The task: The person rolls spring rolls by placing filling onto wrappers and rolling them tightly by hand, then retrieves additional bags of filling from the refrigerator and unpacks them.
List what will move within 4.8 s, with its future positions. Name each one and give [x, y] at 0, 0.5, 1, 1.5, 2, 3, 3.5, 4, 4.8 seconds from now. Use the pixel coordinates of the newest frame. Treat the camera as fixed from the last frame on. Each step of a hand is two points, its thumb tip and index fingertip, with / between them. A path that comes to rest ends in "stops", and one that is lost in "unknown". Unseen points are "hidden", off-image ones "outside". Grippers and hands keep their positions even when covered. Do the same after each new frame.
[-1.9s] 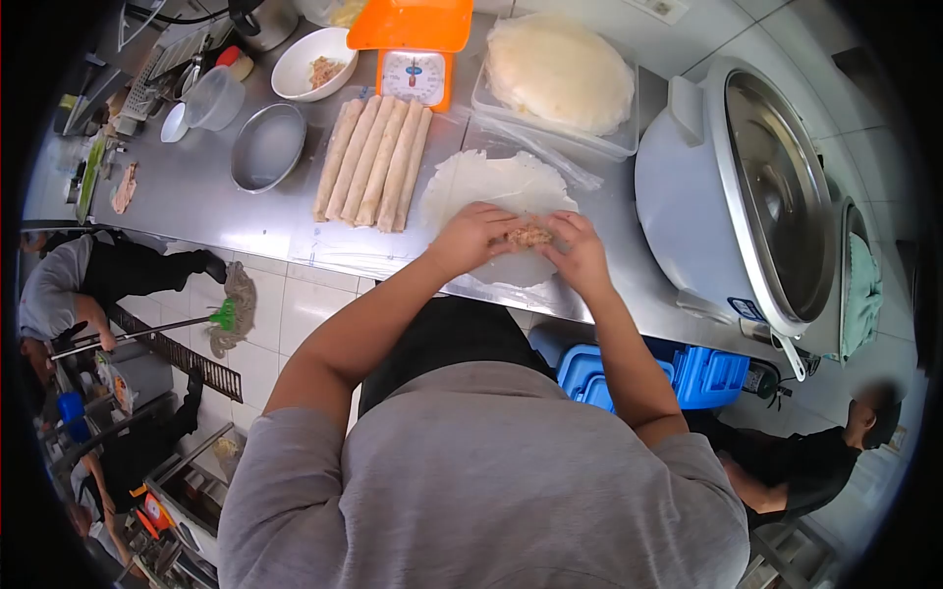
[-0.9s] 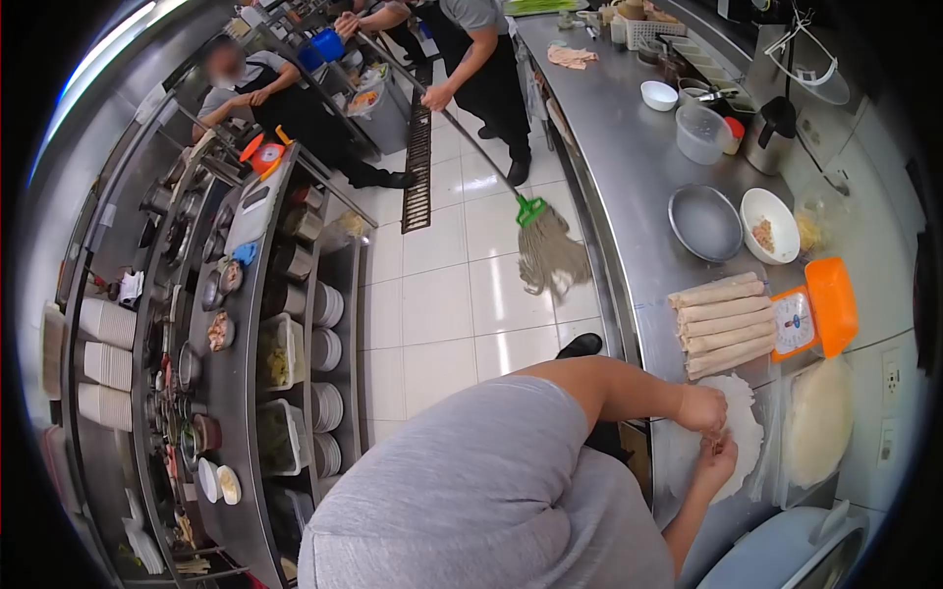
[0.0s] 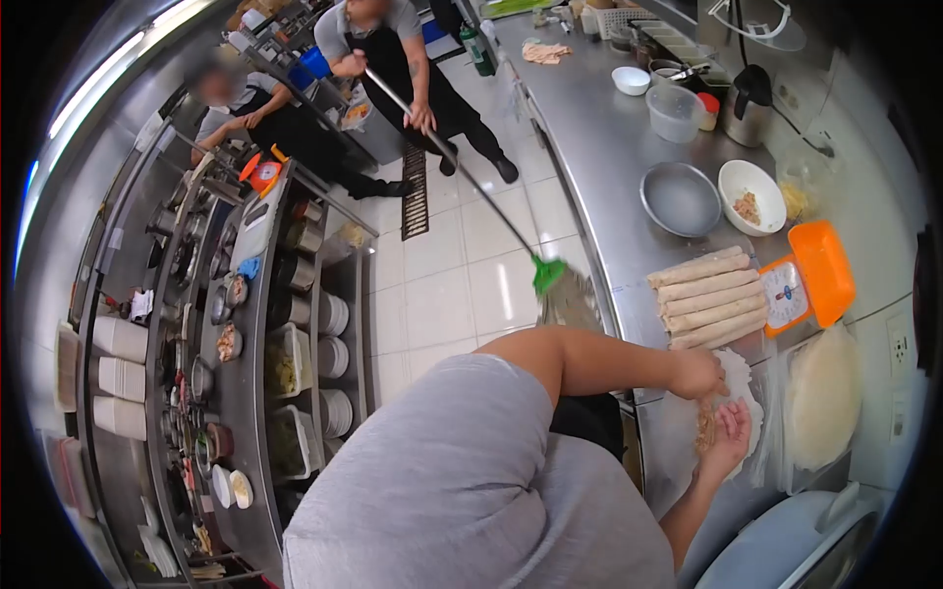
pink minced meat filling: [706, 421] [704, 441] [709, 450] [701, 443] [709, 444] [713, 441] [710, 438] [708, 416] [707, 398]
left hand: [705, 396]/[707, 394] [716, 415]/[741, 405] [687, 457]/[710, 448] [697, 433]/[715, 419] [703, 439]/[720, 432] [707, 466]/[719, 466] [697, 441]/[720, 437] [698, 412]/[715, 411] [698, 377]/[711, 379]
right hand: [722, 411]/[736, 401] [720, 443]/[729, 435] [743, 491]/[747, 476] [727, 445]/[738, 433] [724, 455]/[727, 452] [715, 479]/[726, 470] [704, 458]/[731, 440] [702, 434]/[717, 424] [699, 399]/[706, 395]

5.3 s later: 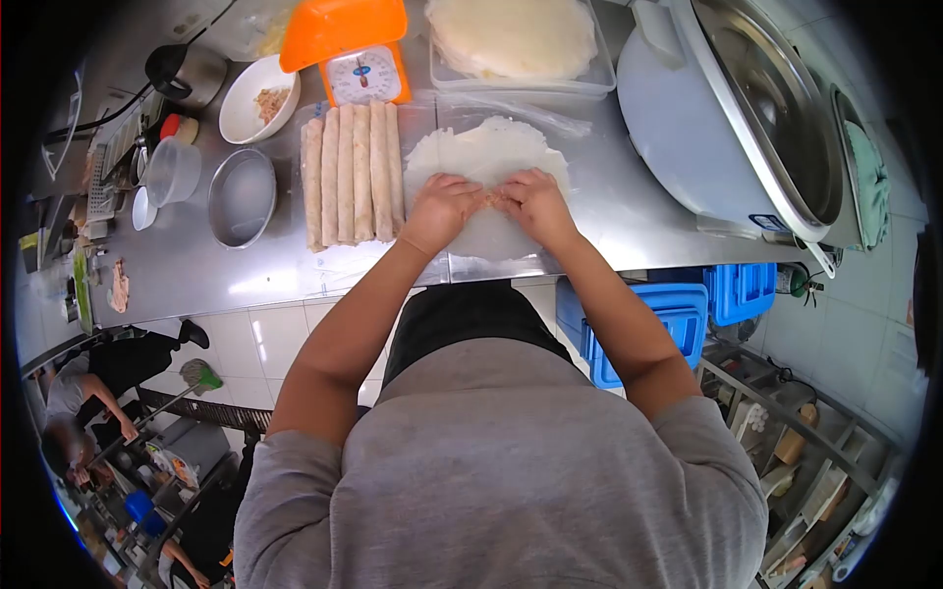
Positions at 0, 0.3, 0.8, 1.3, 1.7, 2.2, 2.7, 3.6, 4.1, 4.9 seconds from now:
spring roll wrapper / spring roll: [488, 184] [488, 184] [488, 184] [488, 184] [488, 184] [488, 184] [503, 185] [500, 176] [501, 172] [398, 152]
pink minced meat filling: [488, 197] [504, 196] [503, 199] [517, 199] [515, 201] [490, 200] [500, 202] hidden hidden hidden
left hand: [480, 208]/[481, 195] [502, 207]/[505, 190] [545, 212]/[547, 193] [568, 214]/[574, 199] [467, 210]/[467, 189] [454, 208]/[460, 189] [458, 237]/[457, 229] [489, 142]/[521, 147] [485, 139]/[522, 145] [381, 253]/[404, 231]
right hand: [500, 211]/[499, 197] [523, 199]/[524, 188] [565, 208]/[561, 182] [572, 180]/[569, 146] [576, 168]/[574, 140] [503, 203]/[495, 161] [538, 251]/[536, 233] [467, 216]/[473, 193] [471, 229]/[481, 205] [317, 182]/[315, 158]

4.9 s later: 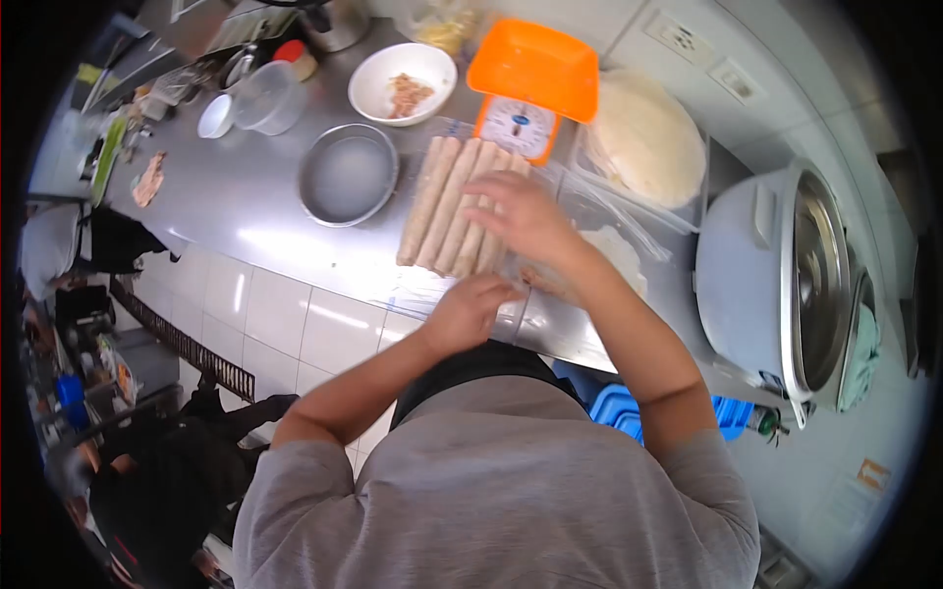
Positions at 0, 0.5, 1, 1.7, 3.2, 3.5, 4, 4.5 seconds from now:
spring roll wrapper / spring roll: [597, 268] [597, 268] [591, 277] [596, 280] [578, 267] [598, 277] [619, 290] [629, 308]
left hand: [487, 305]/[519, 296] [430, 317]/[454, 304] [527, 273]/[532, 260] [530, 269]/[532, 265] [518, 274]/[535, 255] [533, 269]/[528, 254] [543, 272]/[544, 251] [557, 310]/[561, 293]
right hand: [469, 218]/[471, 191] [397, 112]/[377, 164] [565, 296]/[593, 253] [583, 266]/[599, 231] [568, 237]/[563, 243] [587, 261]/[614, 226] [632, 301]/[654, 275] [613, 336]/[619, 324]

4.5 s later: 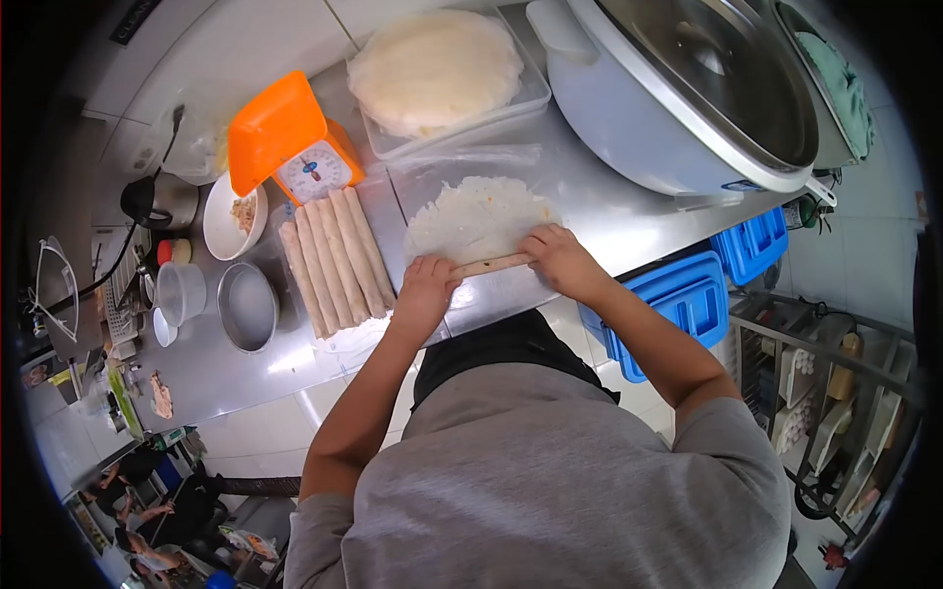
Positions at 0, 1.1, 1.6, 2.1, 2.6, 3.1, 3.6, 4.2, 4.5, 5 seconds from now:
spring roll wrapper / spring roll: [485, 247] [482, 232] [476, 222] [471, 211] [468, 197] [459, 180] [360, 201] [325, 251] [322, 266] [309, 281]
left hand: [460, 285]/[450, 268] [458, 246]/[459, 235] [451, 235]/[453, 224] [459, 224]/[460, 212] [450, 205]/[452, 192] [450, 203]/[455, 171] [355, 153]/[352, 168] [394, 215]/[383, 221] [390, 247]/[381, 246] [383, 253]/[368, 264]
right hand: [532, 267]/[526, 253] [520, 227]/[522, 214] [514, 219]/[508, 208] [496, 214]/[486, 204] [494, 196]/[488, 189] [482, 186]/[467, 169] [426, 196]/[417, 181] [328, 299]/[330, 226] [330, 301]/[327, 257] [334, 343]/[322, 270]

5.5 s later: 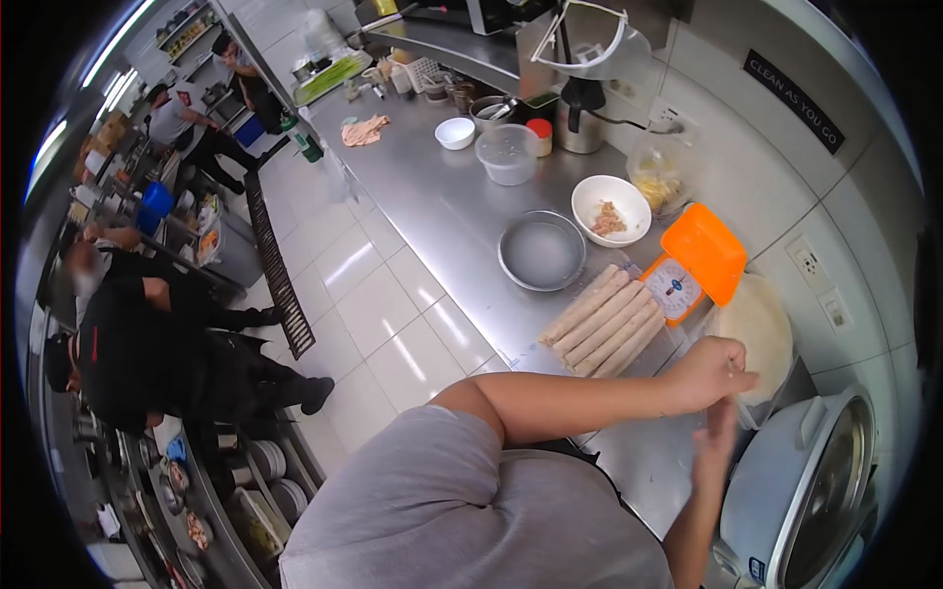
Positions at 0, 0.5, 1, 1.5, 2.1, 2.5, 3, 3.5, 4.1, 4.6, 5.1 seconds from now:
spring roll wrapper / spring roll: [722, 398] [669, 429] [667, 457] [701, 429] [703, 435] [707, 436] [704, 440] [695, 439] [695, 433] [683, 446] [679, 439]
left hand: [755, 384]/[735, 379] [710, 348]/[695, 371] [662, 435]/[691, 423] [705, 450]/[703, 443] [709, 452]/[710, 438] [714, 455]/[716, 442] [702, 462]/[697, 451] [692, 462]/[688, 452] [708, 462]/[699, 455] [694, 470]/[689, 465] [699, 463]/[688, 464]
right hand: [703, 421]/[711, 394] [674, 432]/[663, 419] [677, 455]/[660, 455] [716, 456]/[716, 447] [716, 447]/[727, 438] [713, 448]/[723, 442] [713, 445]/[725, 440] [702, 445]/[710, 442] [717, 461]/[718, 436] [681, 465]/[700, 440] [684, 471]/[703, 429]

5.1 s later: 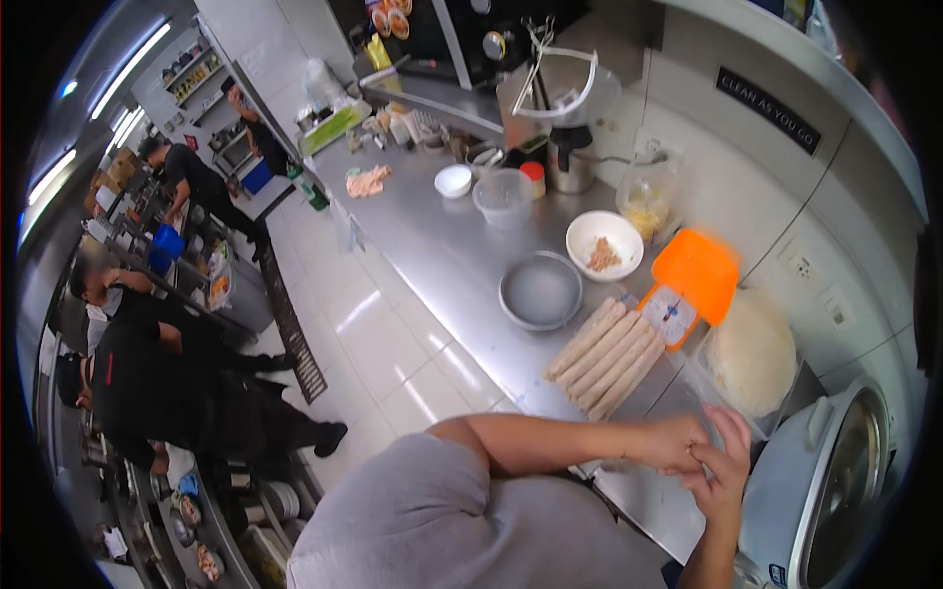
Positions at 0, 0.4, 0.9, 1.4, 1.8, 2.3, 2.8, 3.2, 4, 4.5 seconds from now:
spring roll wrapper / spring roll: [681, 456] [644, 455] [604, 339] [603, 340] [594, 345] stops
thin round spring roll wrapper: [751, 352] [751, 352] [751, 352] [751, 352] [751, 352] [758, 354] [764, 362] [763, 356] [822, 344] [700, 451]
left hand: [699, 476]/[689, 479] [633, 339]/[636, 329] [593, 344]/[601, 324] [590, 371]/[614, 339] [538, 376]/[555, 350] [635, 421]/[650, 405] [664, 446]/[678, 429] [694, 418]/[705, 405] [728, 373]/[727, 362] [658, 388]/[676, 419]
right hand: [681, 485]/[699, 443] [646, 449]/[649, 433] [593, 345]/[612, 328] [721, 354]/[731, 347] [728, 357]/[735, 353] [735, 361]/[740, 355] [731, 372]/[738, 370] [740, 362]/[736, 357] [825, 341]/[825, 330] [740, 393]/[738, 390]

